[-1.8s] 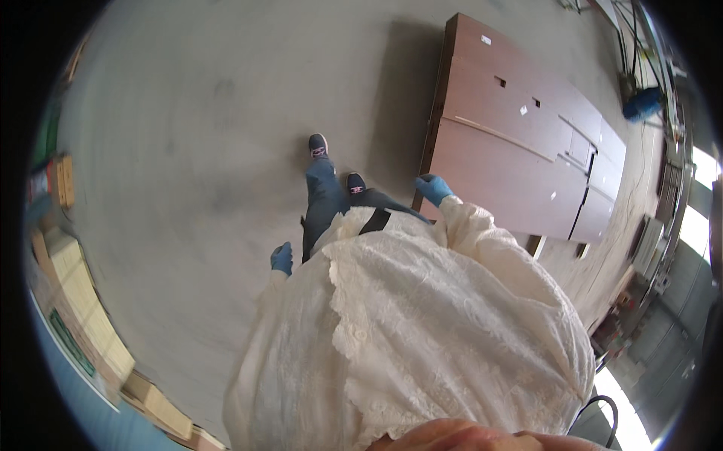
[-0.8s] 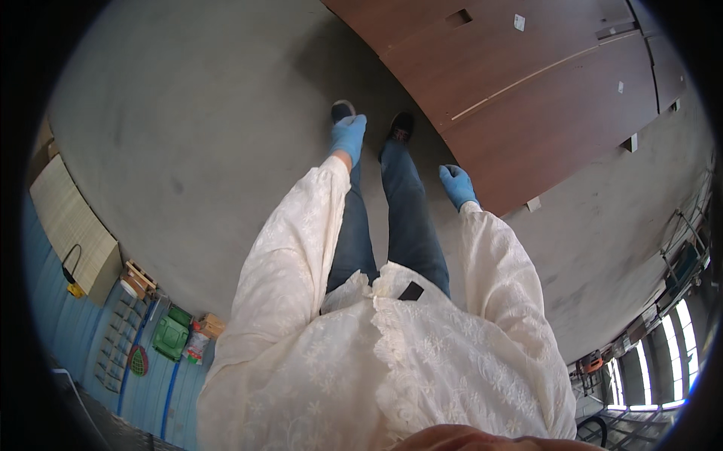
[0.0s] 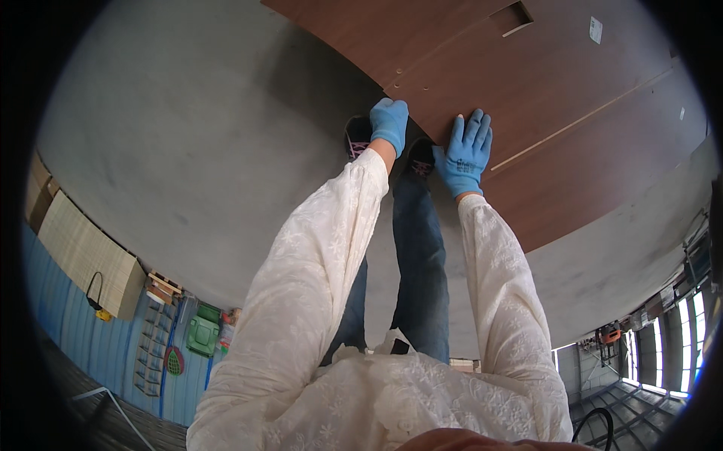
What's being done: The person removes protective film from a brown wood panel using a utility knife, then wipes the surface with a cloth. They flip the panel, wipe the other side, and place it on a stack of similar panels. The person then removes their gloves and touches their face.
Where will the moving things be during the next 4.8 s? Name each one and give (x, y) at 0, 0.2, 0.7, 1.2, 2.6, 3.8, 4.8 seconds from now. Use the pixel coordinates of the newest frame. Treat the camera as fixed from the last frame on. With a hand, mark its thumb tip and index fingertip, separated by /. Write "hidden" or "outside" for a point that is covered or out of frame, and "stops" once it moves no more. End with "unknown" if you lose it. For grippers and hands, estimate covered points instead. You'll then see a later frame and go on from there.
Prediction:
left hand: (404, 101)/(401, 109) (405, 97)/(402, 106) (406, 97)/(403, 107) (405, 99)/(403, 111) (321, 172)/(320, 172) unknown
right hand: (437, 146)/(459, 116) (437, 147)/(458, 116) (440, 145)/(458, 114) (442, 144)/(457, 113) (432, 246)/(447, 225) unknown

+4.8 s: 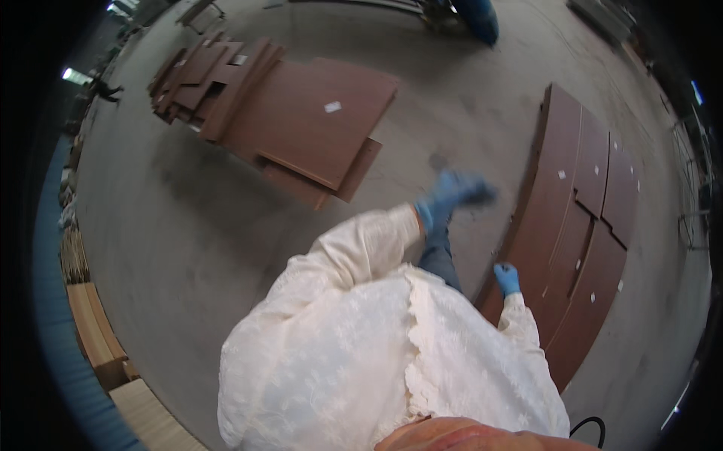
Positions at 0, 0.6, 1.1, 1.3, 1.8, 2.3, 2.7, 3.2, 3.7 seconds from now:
blue work glove: hidden (477, 24) outside outside outside outside outside outside hidden
blue work glove: hidden (455, 4) outside outside outside outside outside outside hidden
left hand: (478, 181)/(490, 184) (447, 28)/(452, 40) outside outside outside outside outside outside outside
right hand: (493, 267)/(495, 268) (455, 25)/(444, 28) outside outside outside outside outside outside outside

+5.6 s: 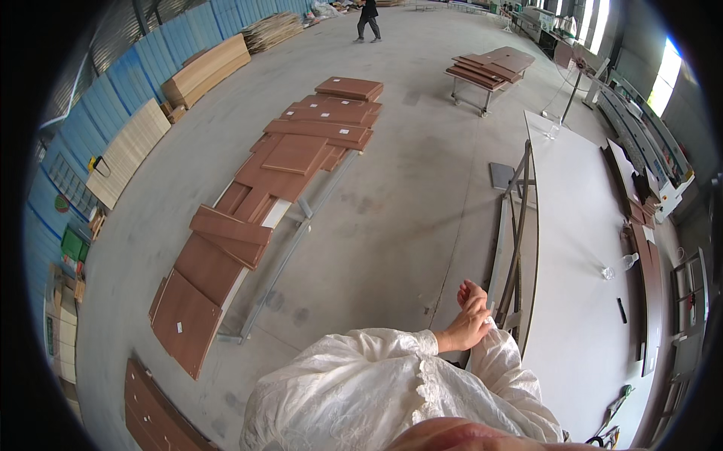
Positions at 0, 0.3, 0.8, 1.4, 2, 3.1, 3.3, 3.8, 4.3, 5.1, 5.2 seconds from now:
left hand: (489, 327)/(489, 313) (490, 334)/(492, 320) (476, 329)/(477, 320) (508, 338)/(508, 343) (482, 323)/(492, 330) (474, 347)/(481, 347) (469, 335)/(484, 345) (482, 336)/(490, 345) (479, 345)/(488, 344) (503, 340)/(509, 346) (515, 345)/(518, 351)
right hand: (471, 281)/(466, 284) (498, 280)/(497, 283) (607, 321)/(605, 319) (531, 260)/(528, 254) (459, 245)/(453, 242) (448, 269)/(444, 266) (453, 270)/(450, 266) (449, 263)/(445, 262) (441, 261)/(437, 263) (629, 400)/(626, 405) (623, 418)/(618, 423)

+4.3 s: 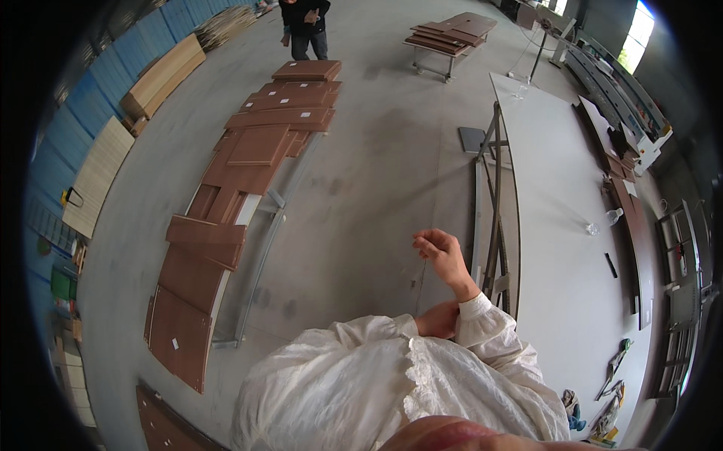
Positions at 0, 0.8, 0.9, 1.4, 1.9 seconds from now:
left hand: (470, 319)/(479, 316) (494, 310)/(501, 315) (507, 313)/(511, 319) (541, 315)/(538, 304) (498, 298)/(488, 298)
right hand: (419, 237)/(415, 239) (630, 355)/(628, 360) (627, 373)/(622, 378) (535, 276)/(538, 273) (452, 296)/(455, 293)

